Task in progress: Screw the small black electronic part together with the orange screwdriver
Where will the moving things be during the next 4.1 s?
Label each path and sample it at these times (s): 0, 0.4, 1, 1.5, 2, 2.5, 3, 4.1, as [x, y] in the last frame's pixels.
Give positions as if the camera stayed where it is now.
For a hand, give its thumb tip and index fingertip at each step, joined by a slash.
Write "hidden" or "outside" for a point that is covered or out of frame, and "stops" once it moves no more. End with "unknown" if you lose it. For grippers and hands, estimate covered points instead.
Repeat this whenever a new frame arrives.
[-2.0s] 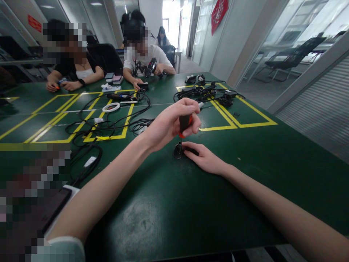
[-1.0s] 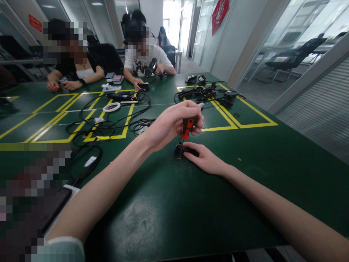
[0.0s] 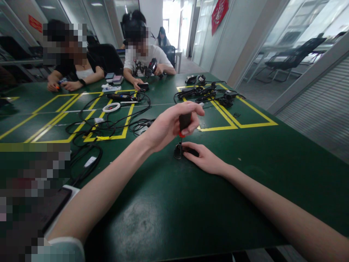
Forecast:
left hand: [200, 104]/[199, 117] [206, 115]/[193, 117] [202, 111]/[195, 118] [201, 111]/[196, 120] [198, 104]/[197, 122] [196, 101]/[199, 120] [195, 104]/[199, 117] [198, 106]/[197, 115]

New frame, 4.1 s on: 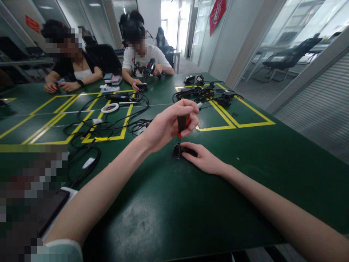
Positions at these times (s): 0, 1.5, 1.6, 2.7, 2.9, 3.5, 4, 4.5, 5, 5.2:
left hand: [195, 106]/[195, 115] [201, 110]/[192, 115] [200, 107]/[195, 115] [197, 109]/[192, 116] [190, 102]/[194, 121] [191, 101]/[193, 122] [193, 98]/[196, 120] [194, 101]/[195, 117] [196, 104]/[193, 117] [193, 101]/[192, 121]

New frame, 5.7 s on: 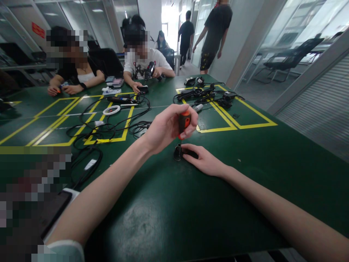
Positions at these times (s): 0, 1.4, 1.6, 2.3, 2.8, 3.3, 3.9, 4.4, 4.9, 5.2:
left hand: [194, 104]/[193, 125] [198, 111]/[191, 118] [192, 104]/[194, 122] [193, 108]/[193, 121] [190, 104]/[197, 122] [202, 112]/[190, 118] [201, 114]/[182, 117] [188, 97]/[191, 112] [196, 110]/[195, 118] [204, 115]/[185, 115]
right hand: [183, 155]/[174, 150] [183, 156]/[174, 150] [183, 155]/[174, 150] [183, 155]/[174, 150] [183, 155]/[174, 150] [183, 158]/[183, 158] [187, 159]/[186, 161] stops

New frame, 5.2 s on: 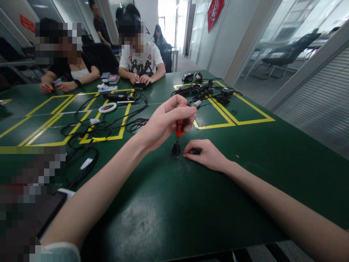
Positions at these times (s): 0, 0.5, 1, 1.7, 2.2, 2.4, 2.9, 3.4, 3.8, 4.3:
left hand: [202, 110]/[182, 111] [203, 106]/[178, 113] [193, 109]/[181, 113] [199, 99]/[189, 110] [200, 106]/[186, 111] [191, 96]/[191, 112] [195, 105]/[187, 111] [198, 106]/[185, 112] [185, 97]/[191, 115] [198, 105]/[189, 109]
right hand: [183, 155]/[184, 157] [179, 162]/[180, 164] [183, 154]/[182, 156] [184, 153]/[182, 155] [184, 151]/[181, 151] stops

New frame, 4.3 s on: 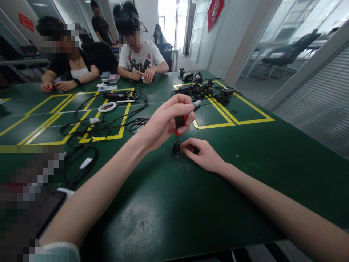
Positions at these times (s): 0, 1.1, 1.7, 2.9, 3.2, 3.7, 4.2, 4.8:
left hand: [198, 105]/[189, 108] [190, 101]/[188, 117] [189, 94]/[194, 117] [190, 99]/[194, 115] [201, 108]/[187, 111] [202, 107]/[188, 114] [188, 85]/[188, 118] [201, 104]/[186, 118]

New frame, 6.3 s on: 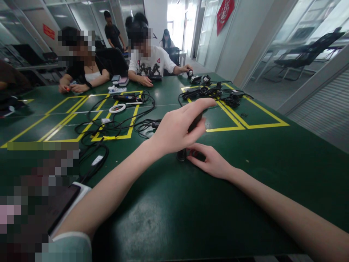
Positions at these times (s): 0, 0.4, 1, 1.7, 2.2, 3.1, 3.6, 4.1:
left hand: [201, 122]/[215, 108] [203, 123]/[216, 116] [206, 122]/[206, 123] [204, 122]/[210, 119] [209, 121]/[214, 119] [198, 120]/[220, 112] [198, 121]/[217, 115] [202, 123]/[215, 123]
right hand: [188, 157]/[183, 153] [188, 156]/[184, 153] [190, 154]/[187, 150] [194, 158]/[199, 163] unknown

